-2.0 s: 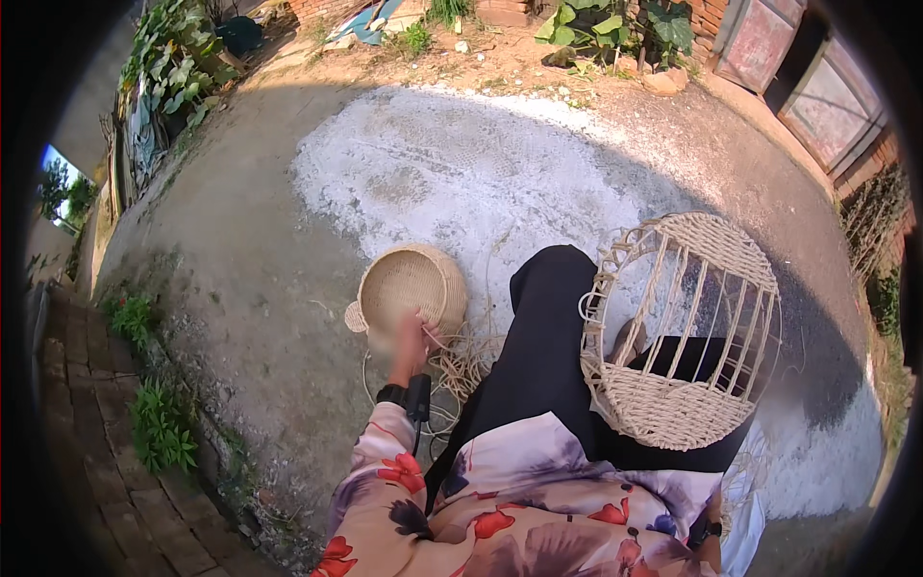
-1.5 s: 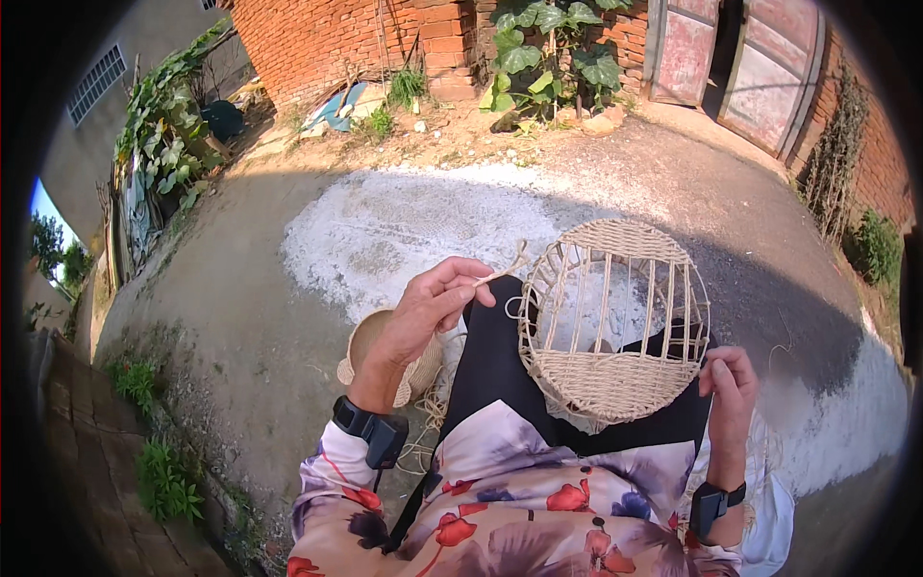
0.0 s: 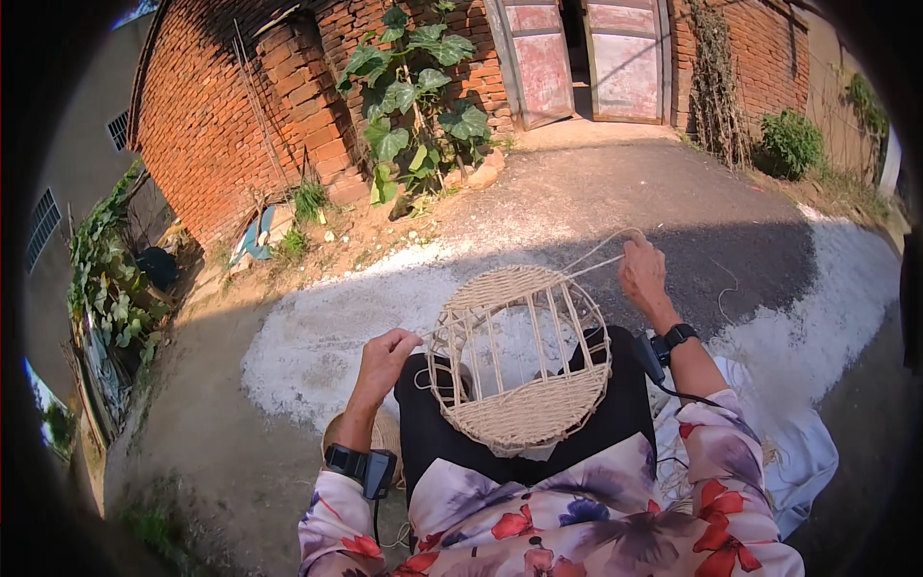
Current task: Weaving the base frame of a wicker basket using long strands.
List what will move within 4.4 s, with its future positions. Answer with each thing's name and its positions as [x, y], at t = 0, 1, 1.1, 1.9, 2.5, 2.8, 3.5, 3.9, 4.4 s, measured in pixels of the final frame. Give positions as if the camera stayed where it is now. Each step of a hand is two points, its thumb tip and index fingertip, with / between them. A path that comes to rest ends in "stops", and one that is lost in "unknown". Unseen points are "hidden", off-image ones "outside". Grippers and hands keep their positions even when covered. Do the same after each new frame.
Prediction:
long beige weaving strand: [584, 264] [621, 365] [621, 366] [593, 344] [605, 372] [596, 359] [672, 298] [623, 335] [582, 356]
left hand: [416, 337]/[420, 344] [577, 349]/[573, 346] [575, 347]/[573, 340] [591, 343]/[591, 336] [584, 345]/[589, 340] [590, 351]/[593, 342] [586, 355]/[600, 326] [582, 337]/[595, 304] [546, 359]/[558, 322]
right hand: [622, 265]/[624, 257] [636, 378]/[636, 378] [641, 379]/[641, 380] [597, 346]/[591, 340] [615, 372]/[616, 372] [598, 366]/[597, 367] [772, 271]/[755, 269] [649, 317]/[645, 310] [593, 357]/[595, 355]

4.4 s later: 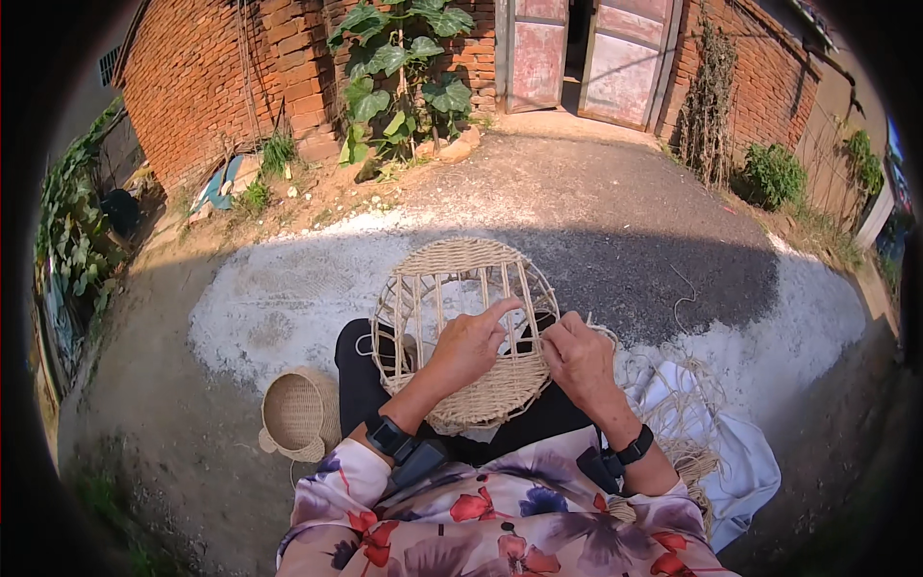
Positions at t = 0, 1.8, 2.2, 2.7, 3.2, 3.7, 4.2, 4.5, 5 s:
long beige weaving strand: [537, 338] [423, 336] [440, 350] [434, 344] [388, 358] [404, 361] [406, 367] [404, 367] [408, 361]
left hand: [499, 337]/[516, 301] [365, 335]/[363, 312] [405, 346]/[410, 313] [412, 345]/[424, 317] [374, 362]/[372, 340] [384, 372]/[386, 365] [398, 377]/[397, 372] [403, 378]/[399, 373] [412, 382]/[404, 376]
right hand: [548, 340]/[551, 338] [474, 337]/[474, 323] [470, 343]/[468, 338] [447, 349]/[445, 340] [405, 363]/[398, 349] [429, 350]/[423, 345] [424, 367]/[412, 365] [422, 363]/[409, 360] [427, 365]/[407, 352]

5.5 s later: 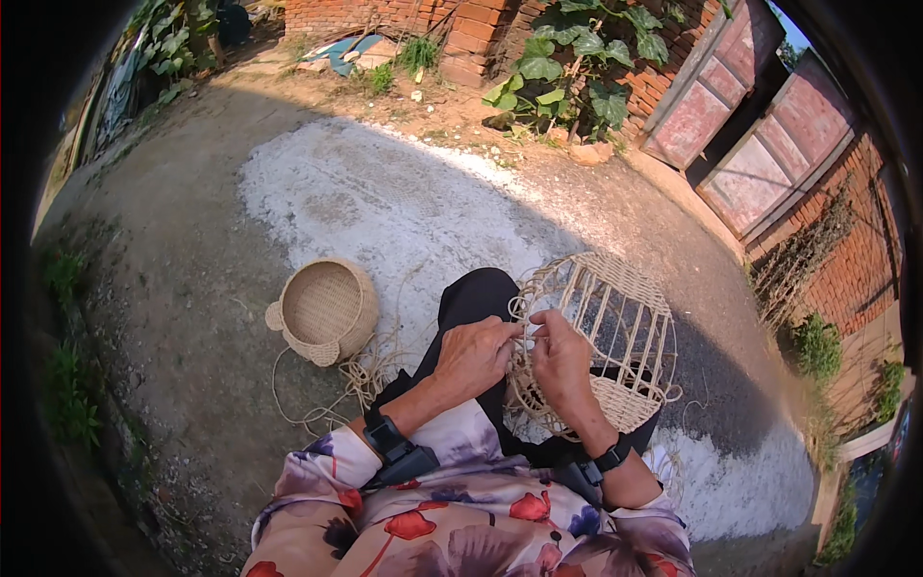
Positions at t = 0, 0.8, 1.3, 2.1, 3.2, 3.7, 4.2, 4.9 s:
long beige weaving strand: [525, 338] [499, 351] [478, 332] [528, 352] [518, 337] [469, 352] [515, 327] [536, 338]
left hand: [511, 343]/[517, 333] [472, 356]/[469, 359] [425, 323]/[421, 330] [511, 355]/[509, 350] [512, 358]/[507, 353] [417, 356]/[410, 354] [479, 301]/[489, 308] [515, 350]/[520, 347]
right hand: [542, 339]/[538, 320] [570, 348]/[564, 343] [538, 389]/[532, 387] [548, 353]/[551, 356] [529, 347]/[528, 339] [563, 363]/[563, 356] [551, 369]/[546, 354] [546, 365]/[545, 348]

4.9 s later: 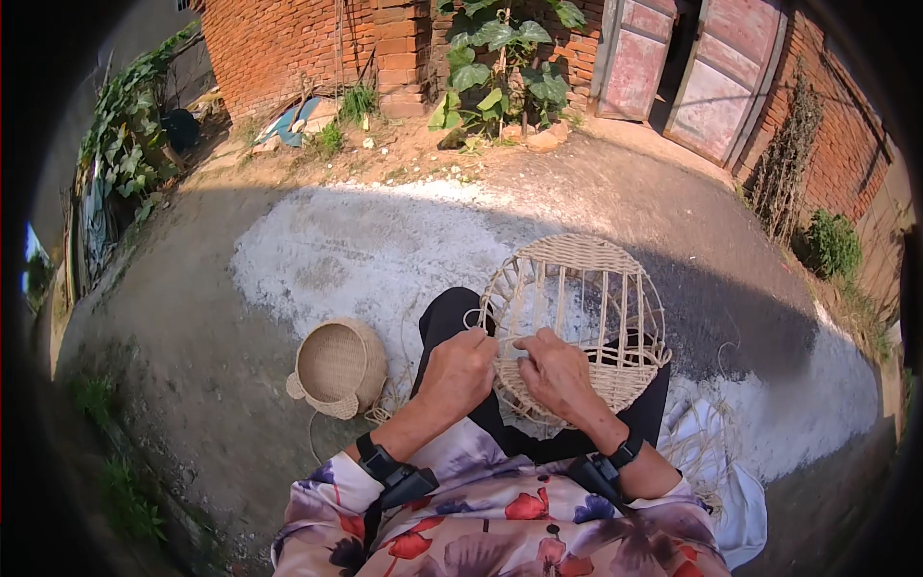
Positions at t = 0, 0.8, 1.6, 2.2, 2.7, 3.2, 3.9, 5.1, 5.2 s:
long beige weaving strand: [506, 340] [504, 330] [556, 343] [547, 338] [545, 341] [551, 351] [553, 357] [558, 349] [558, 349]
left hand: [488, 358]/[492, 354] [492, 335]/[498, 314] [524, 350]/[523, 345] [530, 355]/[553, 325] [533, 362]/[550, 326] [540, 355]/[550, 341] [546, 359]/[544, 354] stops
right hand: [526, 363]/[521, 347] [517, 349]/[519, 346] [587, 346]/[586, 343] [558, 349]/[559, 346] [561, 355]/[558, 350] [558, 356]/[565, 354] [551, 383]/[554, 375] [557, 354]/[570, 356] [561, 355]/[570, 357]

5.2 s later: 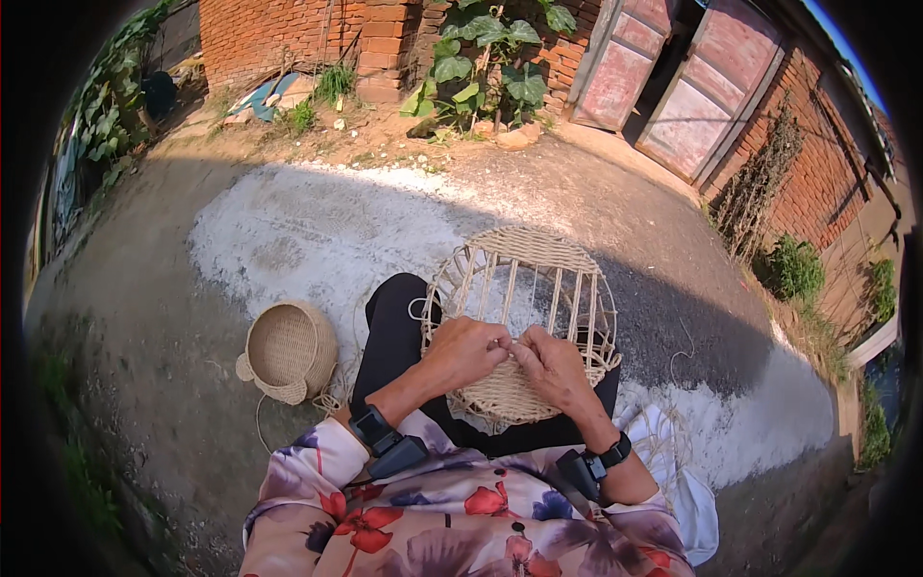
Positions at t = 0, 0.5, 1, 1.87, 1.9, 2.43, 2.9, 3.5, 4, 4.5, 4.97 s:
right hand: [515, 349]/[524, 352] [511, 340]/[523, 348] [514, 348]/[525, 353] [523, 371]/[524, 364] [520, 373]/[520, 366] [525, 360]/[527, 354] [519, 361]/[520, 354] [513, 360]/[517, 348] [519, 340]/[530, 351] stops

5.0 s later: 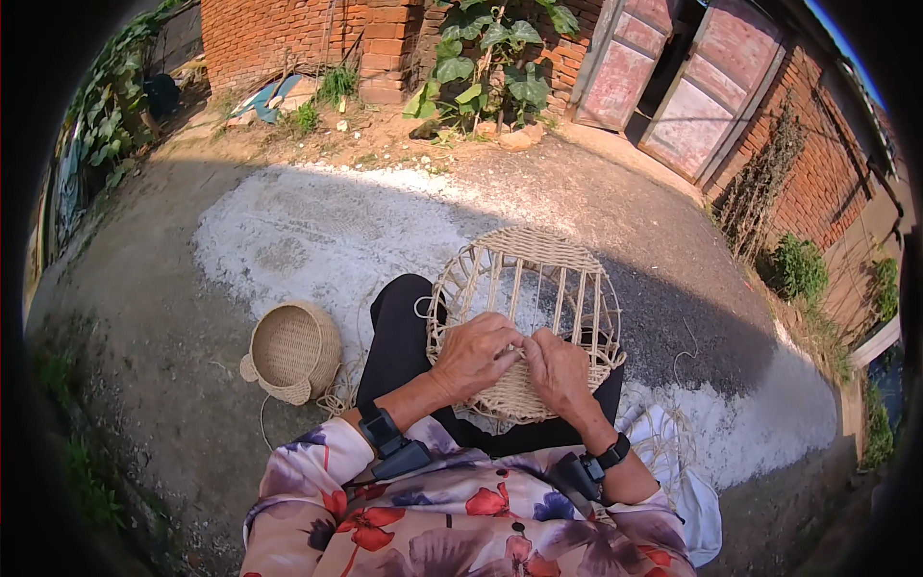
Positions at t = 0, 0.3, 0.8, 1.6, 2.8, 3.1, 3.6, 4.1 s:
right hand: [525, 343]/[537, 350] [527, 342]/[538, 350] [535, 360]/[541, 354] [533, 352]/[534, 353] [537, 360]/[535, 359] [532, 362]/[538, 359] [529, 364]/[536, 357] [536, 355]/[540, 347]

